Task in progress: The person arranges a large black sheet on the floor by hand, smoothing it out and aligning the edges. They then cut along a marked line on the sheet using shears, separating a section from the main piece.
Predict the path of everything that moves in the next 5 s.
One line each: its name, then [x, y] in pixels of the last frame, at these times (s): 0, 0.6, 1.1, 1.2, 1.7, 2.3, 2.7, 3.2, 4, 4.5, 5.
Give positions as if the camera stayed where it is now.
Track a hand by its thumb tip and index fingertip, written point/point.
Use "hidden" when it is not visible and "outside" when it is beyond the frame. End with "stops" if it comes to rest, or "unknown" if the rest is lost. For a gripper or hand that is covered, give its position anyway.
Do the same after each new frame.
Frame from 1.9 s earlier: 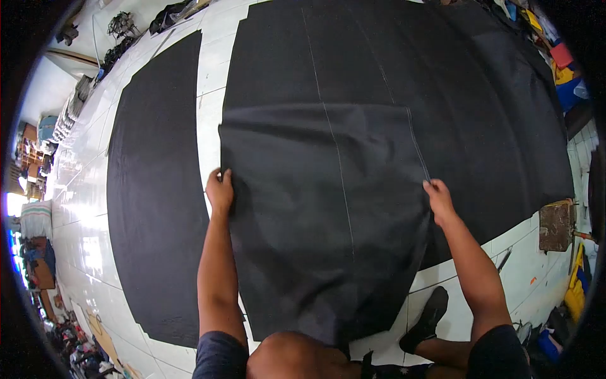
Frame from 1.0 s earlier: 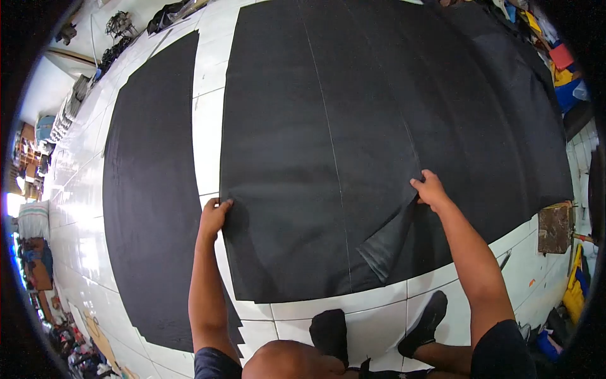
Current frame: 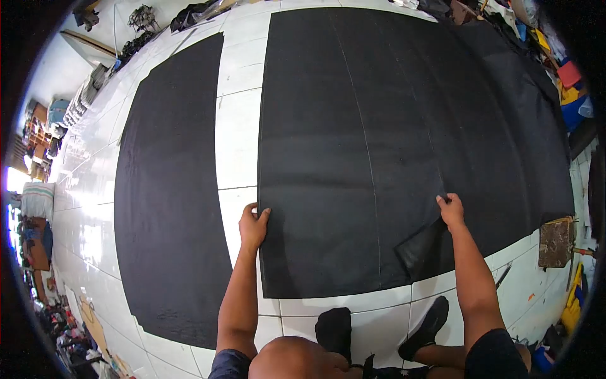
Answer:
black sheet panel with chalk lines: [354, 147] [368, 181] [369, 195] [369, 195] [366, 167] [356, 148] [356, 148] [356, 147] [356, 149] [370, 174] [372, 179]
left hand: [267, 212]/[256, 208] [266, 239]/[261, 241] [266, 246]/[262, 250] [266, 246]/[263, 250] [271, 256]/[255, 248] [265, 256]/[257, 245] [264, 254]/[256, 243] [265, 251]/[253, 245] [268, 254]/[256, 243] [270, 270]/[259, 255] [271, 274]/[260, 258]
right hand: [441, 200]/[447, 196] [442, 227]/[449, 224] [443, 234]/[451, 235] [443, 234]/[451, 236] [444, 234]/[455, 236] [443, 217]/[447, 220] [444, 216]/[447, 220] [445, 215]/[448, 219] [445, 213]/[448, 219] [445, 231]/[452, 229] [446, 231]/[452, 230]

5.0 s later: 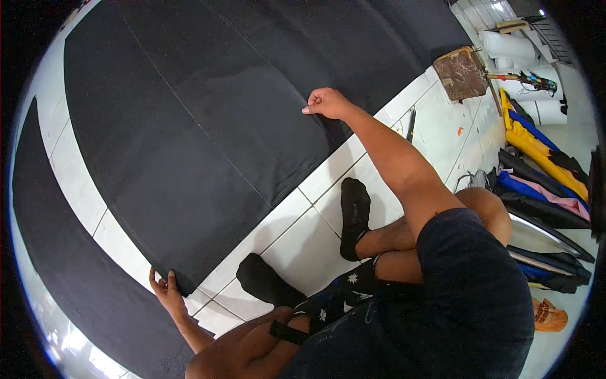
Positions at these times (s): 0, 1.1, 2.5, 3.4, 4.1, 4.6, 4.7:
black sheet panel with chalk lines: [180, 118] [155, 114] [126, 133] [131, 161] [107, 144] stops
black-handled tailor's shears: [411, 126] [411, 126] hidden [140, 289] [164, 293] [141, 212] [128, 198]
left hand: [171, 273]/[154, 266] [184, 286]/[181, 293] [184, 291]/[172, 287] [178, 290]/[179, 286] [190, 302]/[164, 291] [194, 297]/[178, 289] [194, 298]/[177, 290]
right hand: [304, 113]/[312, 107] [399, 119]/[402, 109] [377, 139]/[381, 140] [168, 278]/[180, 276] [191, 297]/[197, 284] [174, 211]/[173, 182] [162, 198]/[163, 169]

